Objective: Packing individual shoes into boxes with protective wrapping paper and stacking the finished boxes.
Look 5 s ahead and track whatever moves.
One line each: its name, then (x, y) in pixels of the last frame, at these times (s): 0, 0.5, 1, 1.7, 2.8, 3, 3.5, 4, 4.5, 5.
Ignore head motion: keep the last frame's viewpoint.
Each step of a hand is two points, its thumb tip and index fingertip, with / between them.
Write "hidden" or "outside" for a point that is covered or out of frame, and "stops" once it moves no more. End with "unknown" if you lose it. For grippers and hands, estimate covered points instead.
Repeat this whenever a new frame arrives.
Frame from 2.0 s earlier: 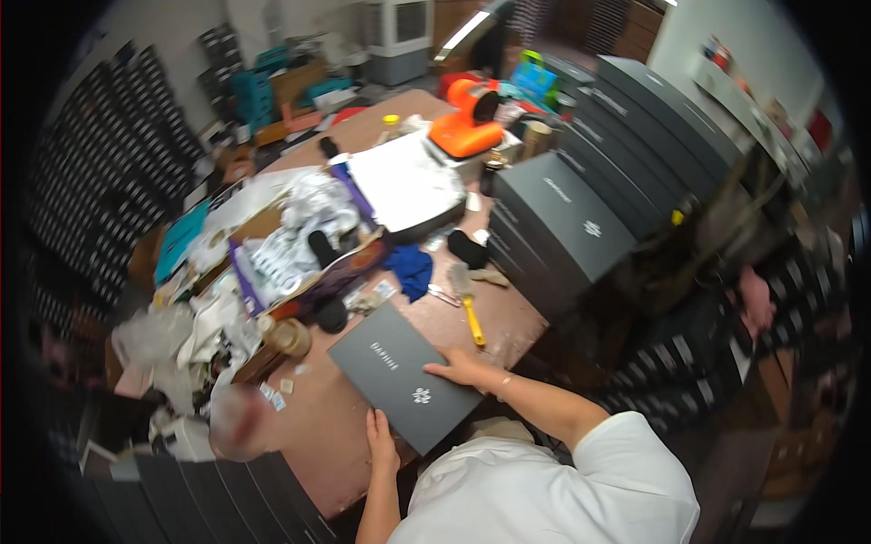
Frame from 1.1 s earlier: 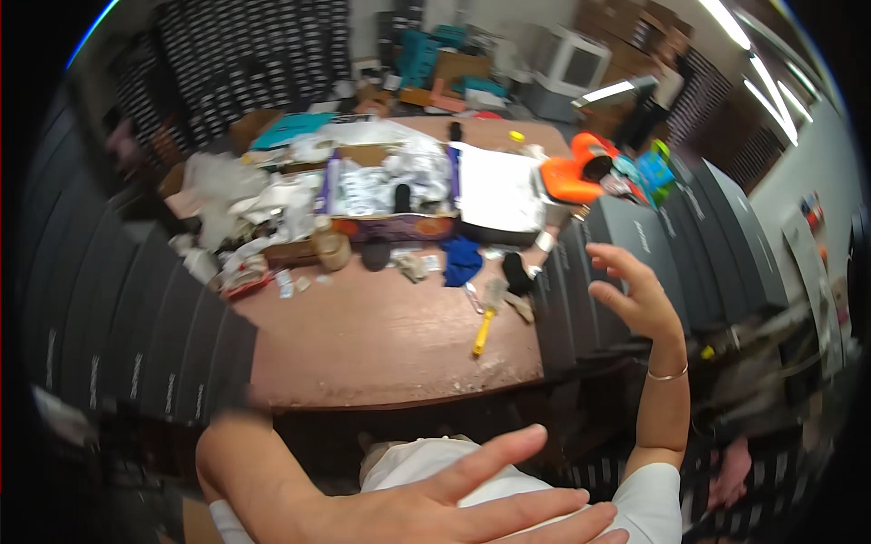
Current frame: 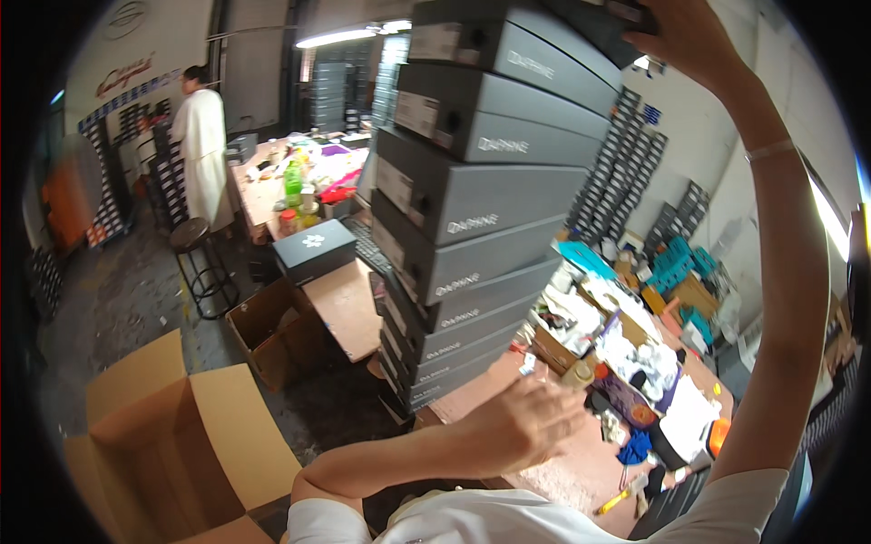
gray shoebox base: (599, 24) (629, 431) (576, 457) (606, 427) stops
gray Daphne shoebox lid: (610, 7) (629, 407) (570, 454) (521, 406) stops
white protective shoe bag: hidden hidden hidden (551, 455) (559, 461) (577, 441) (572, 418) (568, 419) (549, 431) (519, 418)
orange and black heeled shoe: hidden hidden hidden hidden (563, 456) (582, 434) (579, 423) (574, 417) (573, 421) (600, 484)
left hand: (563, 451)/(585, 411) (545, 385)/(582, 391) (536, 448)/(529, 452) (491, 420)/(502, 392) (531, 484)/(531, 484) (562, 487)/(576, 482) (564, 431)/(568, 446) (542, 421)/(550, 442) (519, 431)/(522, 429) (506, 361)/(506, 370)
right hand: (639, 43)/outside (612, 495)/(621, 486) (565, 488)/(564, 494) (561, 469)/(572, 459) (591, 460)/(584, 460) (607, 459)/(599, 455) (599, 431)/(606, 426) (572, 438)/(571, 444) (608, 435)/(613, 424) (613, 489)/(608, 485)

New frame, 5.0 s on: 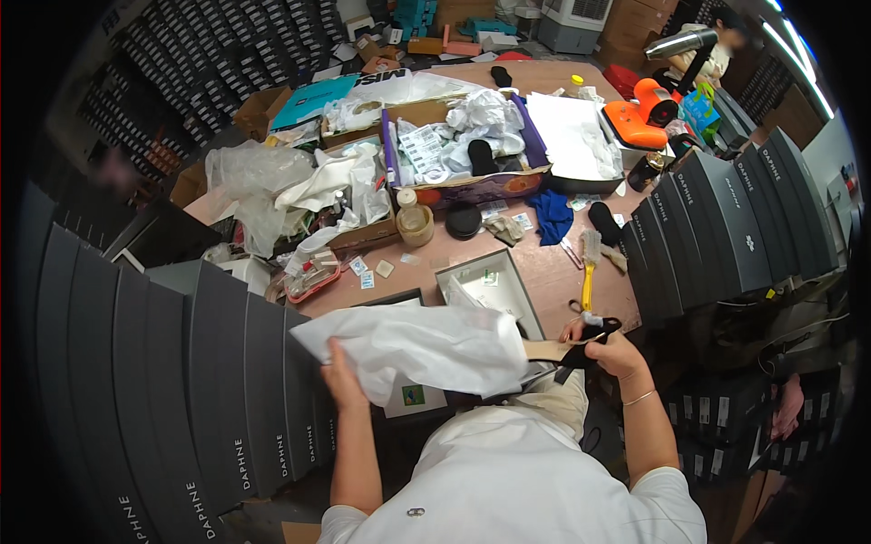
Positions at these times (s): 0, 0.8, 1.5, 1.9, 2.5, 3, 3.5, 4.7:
white protective shoe bag: (415, 348) (360, 322) stops
orange and black heeled shoe: (561, 352) (466, 386) (448, 383) (455, 382) (451, 393) (465, 397) (472, 384) (459, 365)
white oval toe insert: hidden hidden hidden (506, 287) (506, 287) (506, 287) (506, 287) (452, 347)
left hand: (335, 344)/(349, 339) (426, 357)/(469, 355) (411, 364)/(450, 358) (423, 361)/(453, 350) (405, 320)/(420, 325) (416, 330)/(444, 336) (437, 342)/(468, 343) (427, 351)/(452, 342)
right hand: (580, 352)/(571, 337) (470, 366)/(470, 348) (490, 355)/(487, 347) (424, 367)/(441, 362) (402, 367)/(416, 371) (420, 391)/(441, 383) (510, 296)/(512, 279) (460, 372)/(461, 366)

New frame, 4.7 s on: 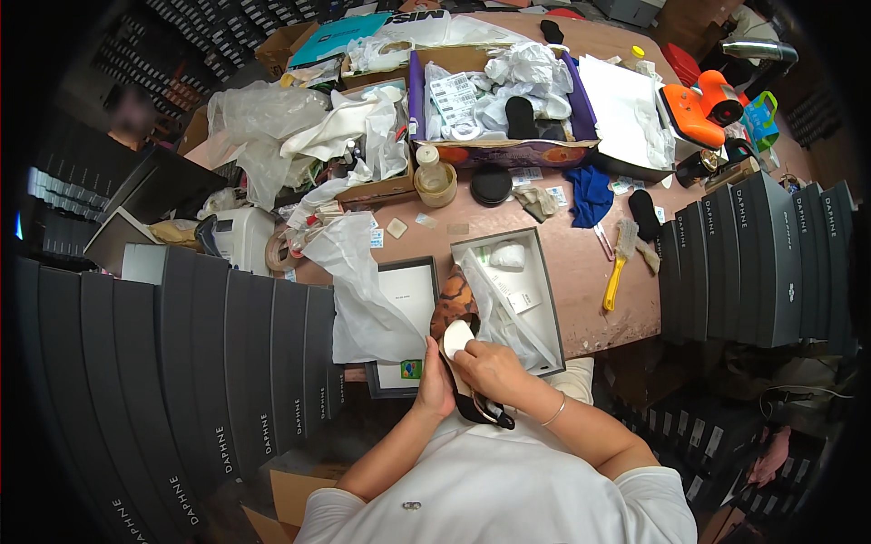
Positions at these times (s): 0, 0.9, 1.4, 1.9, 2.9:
white protective shoe bag: (501, 316) (501, 316) (501, 316) (492, 319) (452, 336)
orange and black heeled shoe: (463, 356) (467, 369) (408, 365) (392, 357) (403, 327)
white oval toe insert: (457, 337) (450, 340) (422, 300) (409, 299) hidden
white tissue paper wad: (508, 256) (457, 323) (424, 287) (409, 286) (412, 283)
left hand: (430, 337)/(459, 327) (443, 339)/(476, 339) (422, 317)/(453, 325) (418, 314)/(449, 310) (382, 302)/(397, 294)
right hand: (463, 363)/(465, 357) (463, 333)/(461, 308) (501, 320)/(508, 278) (500, 354)/(508, 335) (502, 377)/(511, 347)

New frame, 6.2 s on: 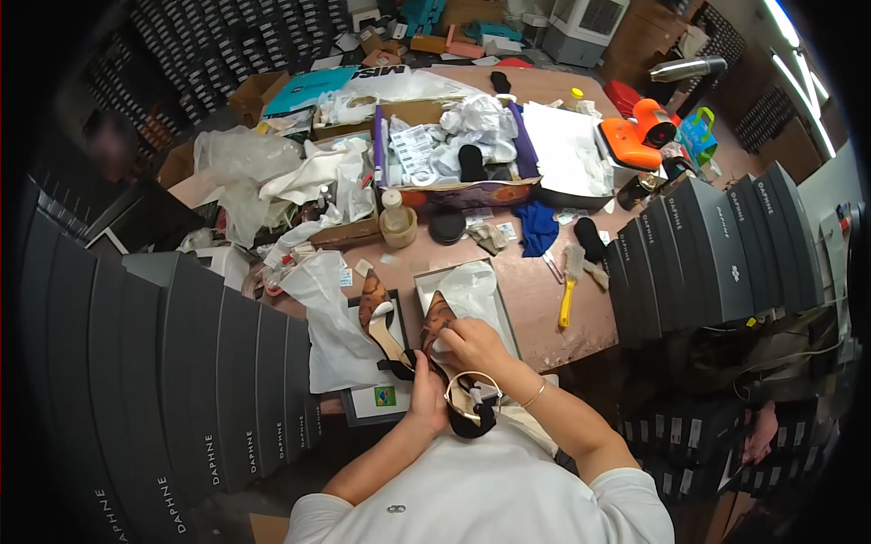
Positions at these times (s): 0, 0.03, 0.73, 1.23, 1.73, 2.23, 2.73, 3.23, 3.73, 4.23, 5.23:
orange and black heeled shoe: (382, 326) (382, 326) (382, 326) (382, 326) (382, 326) (382, 326) (382, 326) (382, 326) (382, 326) (382, 326) (382, 301)
orange and black heeled shoe: (453, 367) (453, 369) (436, 371) (430, 360) (447, 394) (462, 381) (449, 368) (453, 369) (440, 361) (470, 366) (500, 298)
white oval toe insert: hidden hidden (430, 350) (487, 301) (487, 301) (487, 301) (468, 348) (452, 360) (436, 352) (469, 347) hidden
white tissue paper wad: (441, 343) (441, 349) (473, 324) (473, 324) (473, 324) (473, 324) (473, 324) (473, 324) (475, 326) (468, 342) hidden
left hand: (419, 345)/(460, 340) (415, 347)/(453, 339) (399, 350)/(426, 343) (402, 353)/(426, 343) (421, 316)/(433, 317) (426, 336)/(454, 338) (425, 348)/(447, 345) (456, 369)/(454, 355) (418, 346)/(453, 353) (455, 354)/(487, 364) (400, 334)/(408, 314)
right hand: (454, 351)/(456, 336) (452, 358)/(454, 343) (450, 371)/(453, 365) (400, 358)/(416, 352) (413, 368)/(421, 370) (470, 389)/(463, 389) (484, 354)/(486, 334) (460, 371)/(461, 349) (470, 343)/(469, 320) (467, 346)/(476, 306) (493, 332)/(491, 324)

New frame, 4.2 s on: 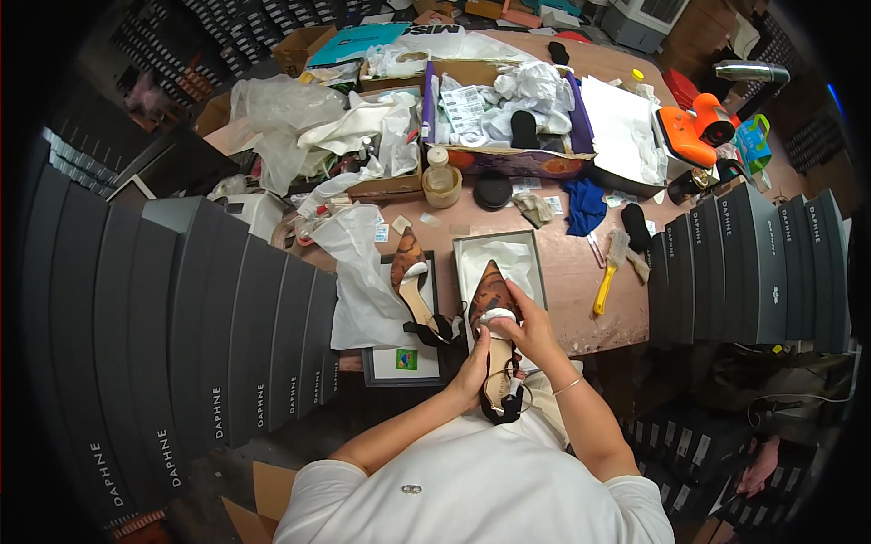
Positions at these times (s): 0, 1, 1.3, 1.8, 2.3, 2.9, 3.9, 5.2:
white protective shoe bag: (361, 282) (361, 282) (361, 282) (361, 282) (361, 282) (361, 282) (365, 279) (415, 309)
orange and black heeled shoe: (415, 288) (414, 261) (442, 317) (453, 339) (481, 322) (484, 309) (506, 307) (437, 330)
orange and black heeled shoe: (497, 340) (538, 272) (495, 314) (505, 339) (578, 293) (568, 286) stops
left hand: (483, 326)/(514, 340) (429, 300)/(439, 278) (454, 333)/(465, 329) (444, 305)/(483, 308) (479, 303)/(504, 304) (465, 318)/(439, 277) (347, 221)/(336, 222) (405, 369)/(420, 357)
right hand: (496, 318)/(511, 278) (526, 308)/(525, 299) (501, 321)/(488, 317) (516, 303)/(492, 312) (576, 275)/(580, 271) (524, 351)/(502, 327) (564, 350)/(515, 338) (440, 355)/(439, 325)

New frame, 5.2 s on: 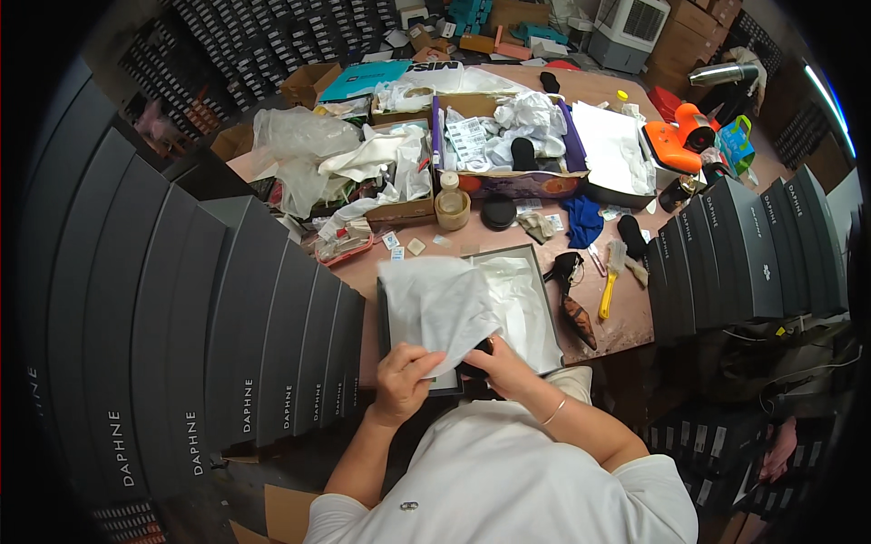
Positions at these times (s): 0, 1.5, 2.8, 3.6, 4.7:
white protective shoe bag: (438, 310) (591, 340) (564, 380) (515, 338) (525, 341)
white protective shoe bag: (519, 302) (519, 302) (475, 279) (477, 290) (492, 282)
orange and black heeled shoe: (457, 333) (592, 346) (568, 386) (518, 341) (526, 343)
left hand: (430, 367)/(445, 352) (489, 376)/(497, 355) (492, 315)/(495, 311) (488, 351)/(498, 334) (442, 286)/(436, 273)
right hand: (461, 356)/(458, 331) (592, 348)/(583, 336) (582, 394)/(561, 386) (491, 319)/(490, 300) (582, 304)/(578, 290)

